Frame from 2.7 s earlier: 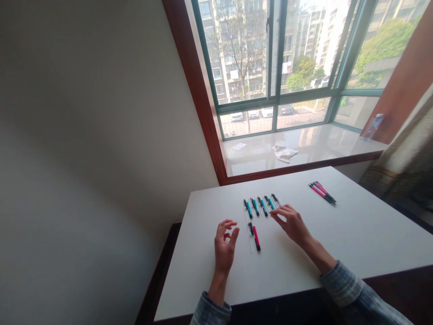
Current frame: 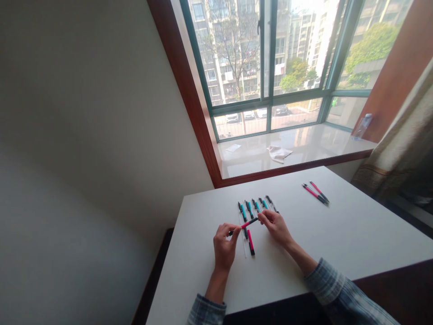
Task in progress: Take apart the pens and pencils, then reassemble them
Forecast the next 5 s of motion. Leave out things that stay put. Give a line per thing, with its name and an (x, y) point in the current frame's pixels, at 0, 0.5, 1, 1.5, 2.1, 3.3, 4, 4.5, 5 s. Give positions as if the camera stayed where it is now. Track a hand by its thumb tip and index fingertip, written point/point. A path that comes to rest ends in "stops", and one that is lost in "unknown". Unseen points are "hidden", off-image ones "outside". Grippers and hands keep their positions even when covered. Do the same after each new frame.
pink pen barrel: (243, 227) (242, 226) (243, 227) (244, 226) (243, 226) (228, 222) (243, 229) (245, 230) (247, 231)
left hand: (240, 227)/(241, 232) (241, 227)/(242, 230) (242, 228)/(242, 230) (244, 229)/(242, 228) (242, 228)/(243, 229) (228, 223)/(230, 222) (243, 230)/(244, 229) (245, 230)/(247, 232) (249, 232)/(248, 232)
right hand: (259, 214)/(261, 223) (258, 217)/(256, 218) (259, 216)/(256, 217) (259, 215)/(257, 217) (262, 213)/(261, 210) (255, 225)/(249, 220) (255, 218)/(266, 228) (256, 216)/(265, 228) (257, 216)/(260, 224)

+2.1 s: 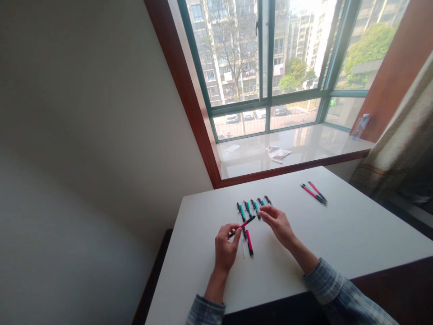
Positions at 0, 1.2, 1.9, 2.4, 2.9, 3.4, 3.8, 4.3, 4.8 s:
pink pen barrel: (242, 226) (227, 221) (242, 228) (244, 230) (245, 231) (244, 230) (243, 230) (238, 227) (237, 228)
black pen grip: hidden hidden hidden hidden hidden (252, 221) (249, 224) (242, 218) (237, 216)
small silver pen tip: (259, 213) (252, 219) hidden hidden hidden hidden hidden hidden hidden
left hand: (241, 228)/(241, 229) (226, 223)/(228, 222) (242, 230)/(242, 229) (243, 231)/(245, 232) (247, 232)/(246, 232) (245, 231)/(246, 232) (245, 231)/(247, 230) (239, 229)/(242, 228) (239, 230)/(243, 230)
right hand: (261, 213)/(259, 210) (254, 225)/(248, 220) (253, 218)/(264, 228) (254, 216)/(264, 228) (255, 217)/(258, 223) (254, 221)/(253, 208) (253, 222)/(252, 208) (243, 221)/(241, 204) (239, 216)/(235, 205)

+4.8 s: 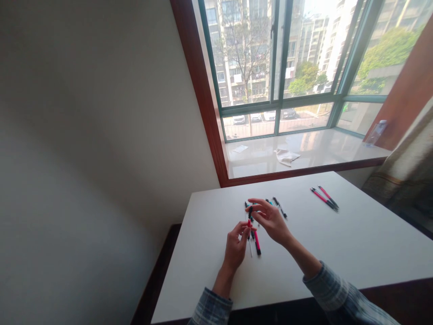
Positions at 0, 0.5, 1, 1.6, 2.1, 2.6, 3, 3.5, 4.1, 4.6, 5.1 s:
pink pen barrel: (248, 225) (249, 226) (247, 224) (248, 224) (248, 224) (248, 224) (249, 225) (251, 227) (241, 229) (242, 233) (238, 230)
black pen grip: (250, 213) (254, 199) (271, 227) (270, 227) (264, 227) stops
thin white ink refill: hidden hidden hidden hidden hidden hidden hidden hidden (252, 228) (254, 232) (254, 237)
right hand: (252, 213)/(248, 202) (254, 203)/(252, 189) (271, 230)/(267, 230) (270, 235)/(262, 221) (266, 235)/(259, 215) (266, 236)/(259, 219) (262, 225)/(260, 219) (255, 222)/(254, 224) (254, 231)/(252, 233) (253, 236)/(254, 242) (256, 247)/(254, 247)

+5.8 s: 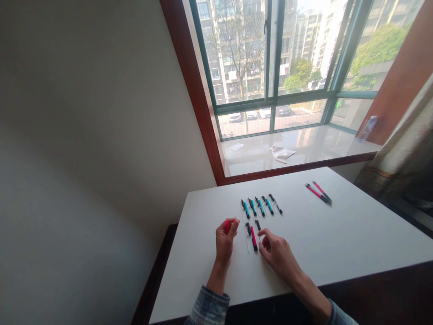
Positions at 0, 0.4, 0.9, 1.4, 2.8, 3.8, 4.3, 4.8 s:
pink pen barrel: (228, 226) (228, 225) (228, 226) (241, 235) (239, 230) stops
left hand: (238, 221)/(238, 223) (238, 222)/(239, 224) (238, 221)/(239, 225) (254, 231)/(254, 231) (248, 227)/(249, 227) stops
right hand: (262, 243)/(257, 238) (261, 243)/(256, 241) (264, 241)/(260, 245) (260, 232)/(257, 229) (257, 220)/(257, 224) stops

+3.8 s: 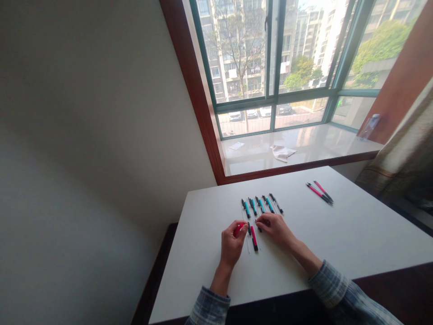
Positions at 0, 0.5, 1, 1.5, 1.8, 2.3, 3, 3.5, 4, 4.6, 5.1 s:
pink pen barrel: (238, 230) (238, 230) (238, 230) (240, 222) (242, 226) (248, 227) (258, 224) (273, 218) (273, 232) stops
left hand: (247, 225)/(248, 227) (247, 225)/(248, 227) (248, 225)/(249, 227) (241, 223)/(247, 224) (245, 224)/(246, 220) (247, 225)/(245, 217) (253, 231)/(251, 229) (250, 227)/(246, 227) stops
right hand: (258, 223)/(257, 226) (258, 223)/(256, 225) (257, 223)/(257, 226) (256, 227)/(256, 229) (249, 241)/(252, 237) (252, 239)/(252, 237) (266, 217)/(263, 215) (282, 218)/(281, 217) (277, 240)/(278, 240) (273, 241)/(269, 240) (277, 234)/(274, 236)

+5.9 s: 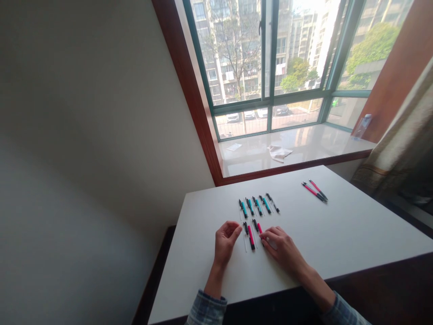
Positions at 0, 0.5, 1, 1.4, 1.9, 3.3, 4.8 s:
small white clicker piece: (242, 226) (242, 226) (243, 226) (243, 227) (250, 234) (247, 229) (254, 227)
left hand: (243, 227)/(240, 228) (244, 228)/(241, 228) (244, 228)/(242, 228) (244, 228)/(242, 228) (250, 236)/(250, 238) (248, 231)/(249, 229) (239, 224)/(240, 221)
right hand: (264, 239)/(258, 237) (264, 239)/(258, 238) (278, 238)/(264, 232) outside (253, 237)/(252, 236) (250, 227)/(250, 230) (256, 229)/(254, 231)

